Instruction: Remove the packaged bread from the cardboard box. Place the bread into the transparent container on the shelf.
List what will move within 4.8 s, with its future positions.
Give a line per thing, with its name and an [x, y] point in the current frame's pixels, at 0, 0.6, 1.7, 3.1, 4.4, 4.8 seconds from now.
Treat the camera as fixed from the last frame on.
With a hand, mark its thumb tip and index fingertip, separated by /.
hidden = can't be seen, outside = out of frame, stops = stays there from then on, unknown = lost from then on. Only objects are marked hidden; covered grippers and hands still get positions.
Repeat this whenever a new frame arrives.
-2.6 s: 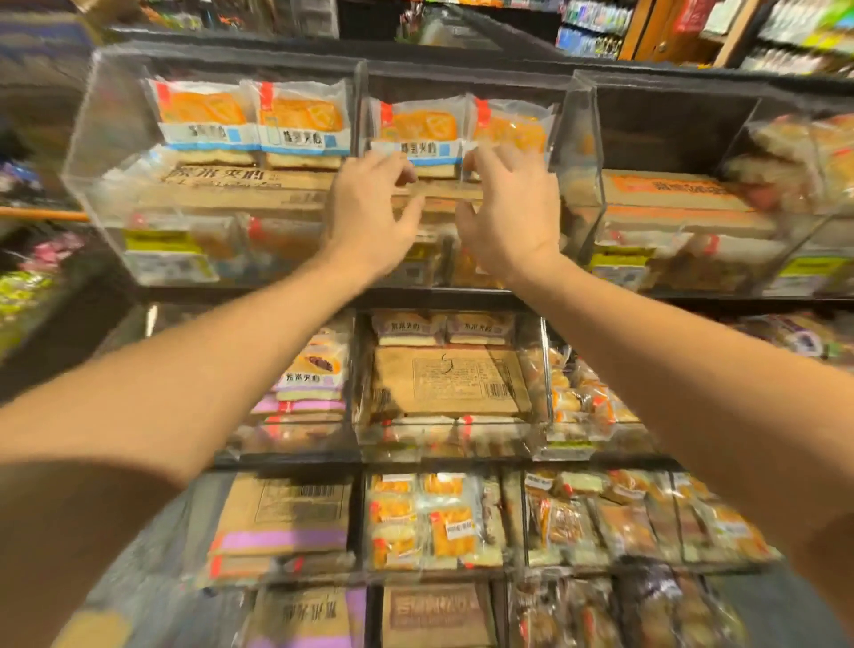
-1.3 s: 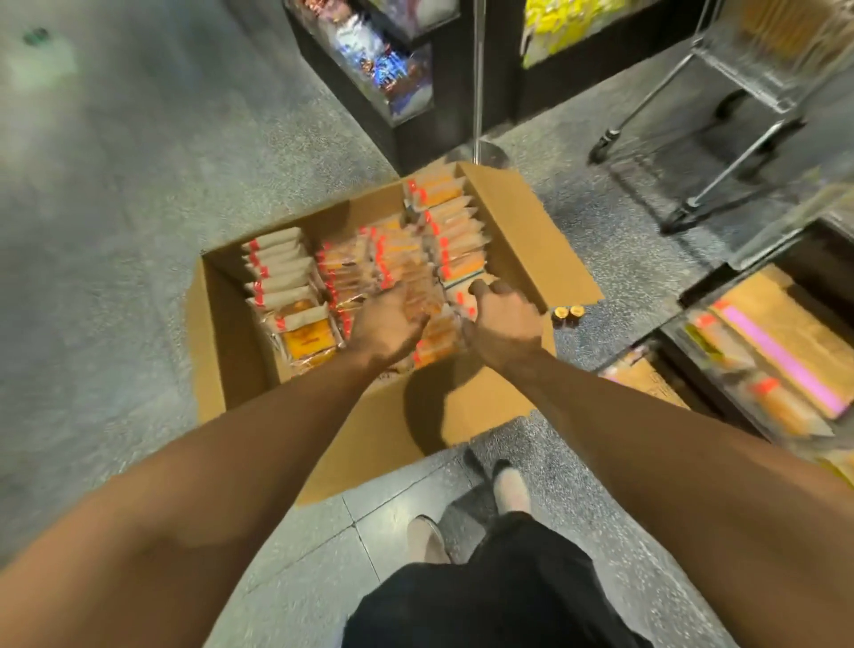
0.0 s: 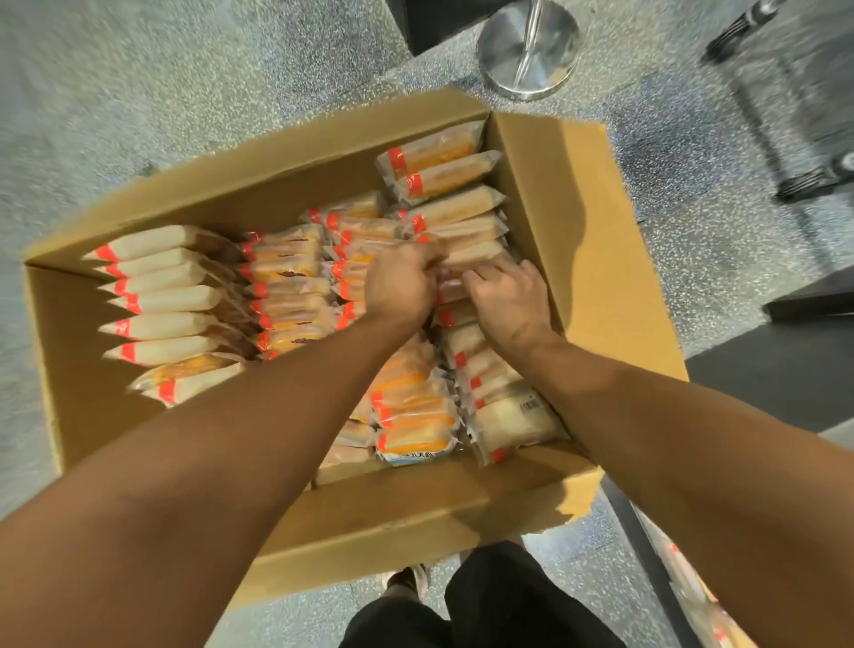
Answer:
blue-label bread packet: [460, 235] [456, 364] hidden hidden hidden hidden
blue-label bread packet: [470, 261] [457, 459] hidden hidden hidden hidden
left hand: [441, 269]/[448, 252] [398, 332]/[405, 339] unknown
right hand: [480, 296]/[479, 301] [532, 471]/[504, 422] unknown

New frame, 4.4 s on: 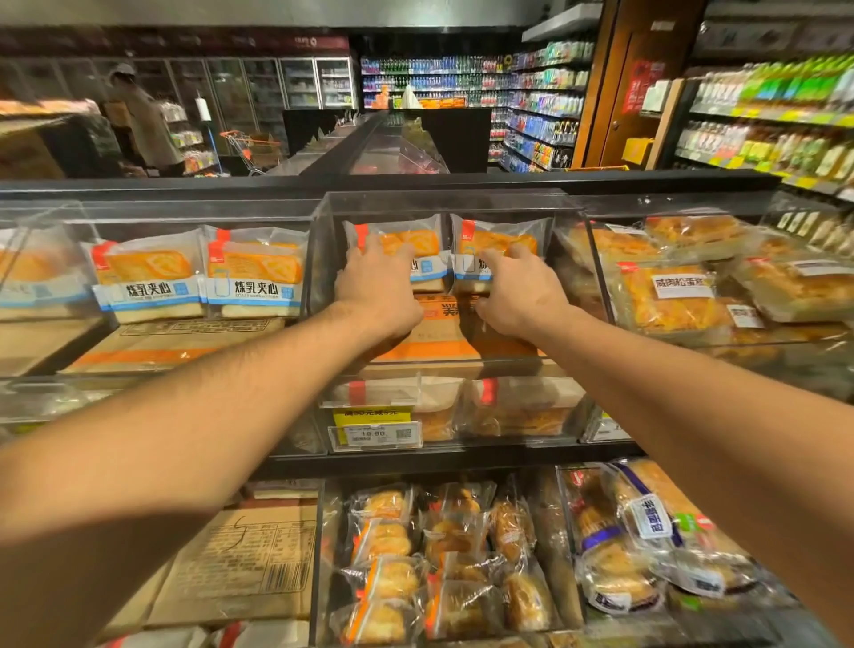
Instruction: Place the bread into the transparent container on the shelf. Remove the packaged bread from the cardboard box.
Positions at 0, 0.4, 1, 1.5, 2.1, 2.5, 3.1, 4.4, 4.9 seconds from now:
left hand: [416, 303]/[409, 250] [429, 300]/[410, 268] outside unknown
right hand: [477, 301]/[482, 251] [455, 295]/[460, 264] outside unknown

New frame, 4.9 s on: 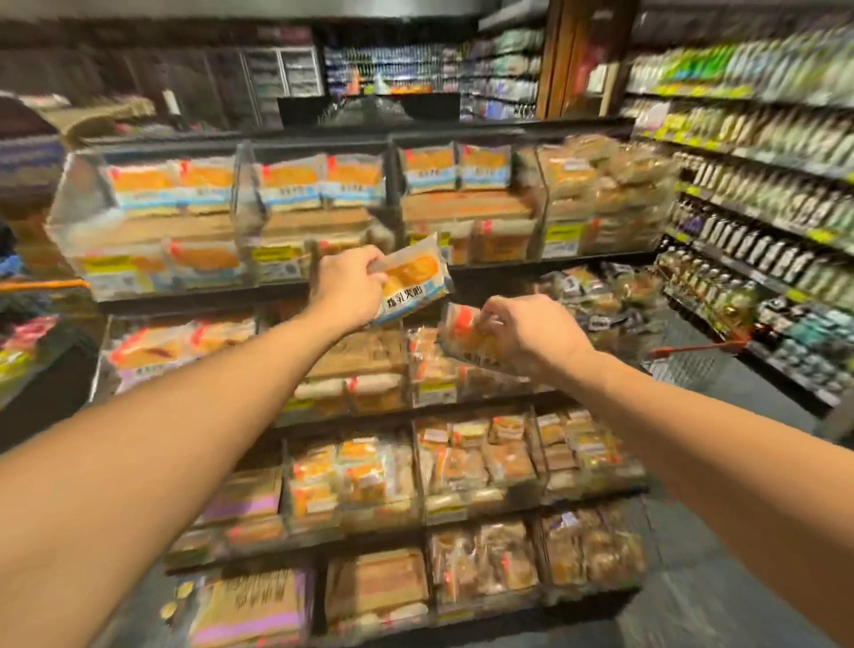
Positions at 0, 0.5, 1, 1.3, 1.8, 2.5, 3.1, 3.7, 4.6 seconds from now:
blue-label bread packet: [411, 281] [444, 169] [438, 174] [432, 174] stops
blue-label bread packet: [474, 337] [509, 165] [482, 165] [476, 167] [473, 167] [484, 163] stops
left hand: [383, 275]/[386, 270] [423, 157]/[425, 157] [423, 159]/[424, 161] [422, 178]/[412, 148] [442, 186]/[439, 156] [468, 190]/[468, 160] [466, 183]/[454, 167] [419, 364]/[391, 345] outside
right hand: [485, 329]/[479, 319] [527, 158]/[519, 155] [496, 158]/[487, 153] [488, 169]/[486, 148] [475, 160]/[475, 156] [477, 190]/[482, 160] [479, 185]/[491, 160] [441, 367]/[441, 334] outside

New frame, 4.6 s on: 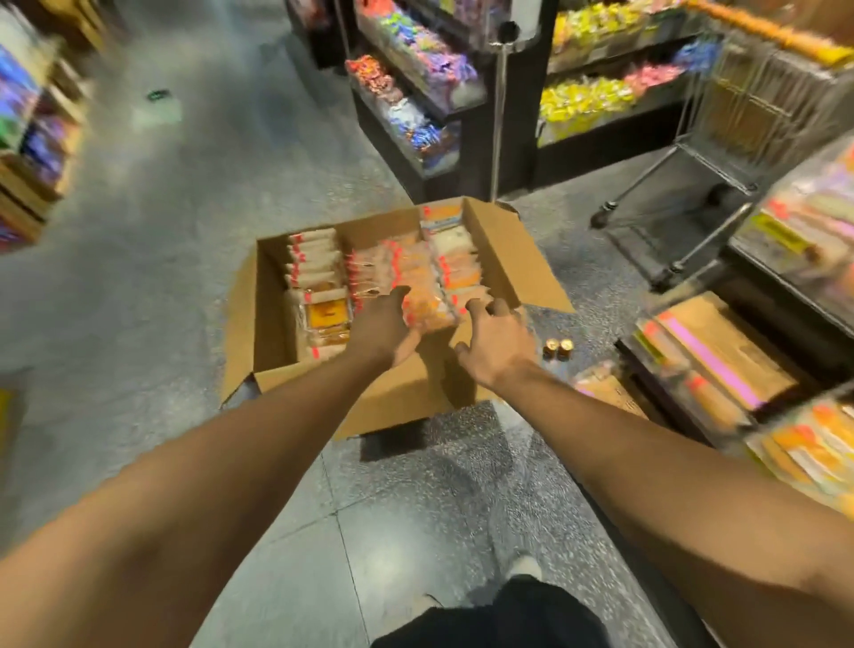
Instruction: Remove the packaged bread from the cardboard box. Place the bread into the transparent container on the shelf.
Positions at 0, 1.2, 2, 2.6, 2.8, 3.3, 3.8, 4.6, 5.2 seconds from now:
blue-label bread packet: [442, 211] [446, 196] [433, 190] [517, 170] [642, 177] outside outside outside outside
blue-label bread packet: hidden [446, 240] [438, 227] [495, 212] [609, 231] outside outside outside outside
left hand: [425, 319]/[404, 287] [434, 216]/[435, 205] [415, 202]/[418, 200] [501, 169]/[507, 166] [621, 165]/[625, 160] outside outside outside outside
right hand: [458, 344]/[470, 308] [452, 254]/[446, 243] [445, 238]/[439, 224] [503, 228]/[510, 223] [619, 253]/[633, 243] outside outside outside outside

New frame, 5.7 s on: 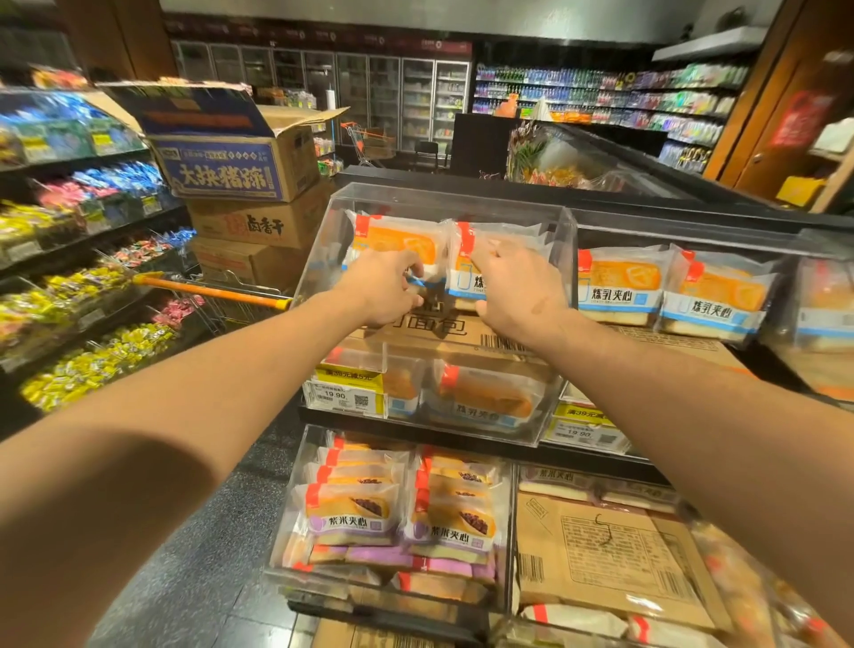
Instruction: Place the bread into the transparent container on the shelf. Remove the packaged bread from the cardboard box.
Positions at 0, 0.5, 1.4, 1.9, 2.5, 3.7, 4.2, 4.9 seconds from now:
left hand: [420, 296]/[419, 275] [399, 312]/[386, 297] outside unknown
right hand: [481, 299]/[476, 258] [481, 330]/[473, 283] outside outside outside outside outside outside

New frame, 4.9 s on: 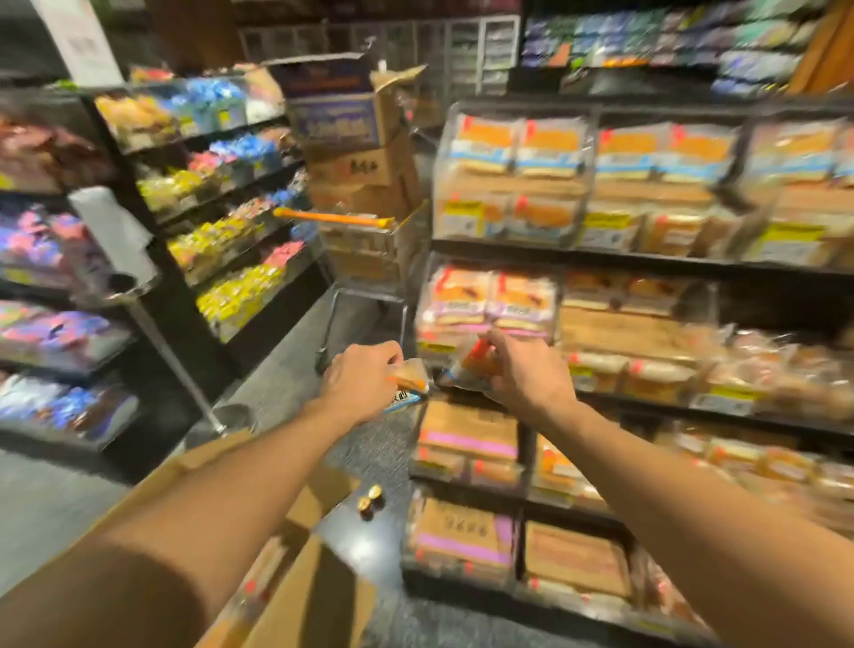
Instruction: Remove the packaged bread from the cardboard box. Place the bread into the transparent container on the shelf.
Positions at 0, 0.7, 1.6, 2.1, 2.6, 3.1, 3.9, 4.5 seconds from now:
blue-label bread packet: [407, 385] [665, 150] [632, 156] [630, 154] [621, 157] [621, 157] hidden hidden
blue-label bread packet: [470, 365] [737, 148] [676, 158] [679, 156] [684, 158] [684, 158] hidden hidden
left hand: [387, 380]/[399, 366] [654, 135]/[667, 123] [632, 153]/[643, 137] [639, 176]/[647, 139] [650, 163]/[641, 135] [567, 350]/[540, 326] outside [220, 646]/[202, 634]
right hand: [500, 375]/[482, 338] [789, 165]/[781, 136] [708, 160]/[700, 133] [684, 179]/[688, 142] [692, 162]/[703, 131] [589, 352]/[585, 311] [250, 609]/[239, 577] [275, 576]/[274, 575]

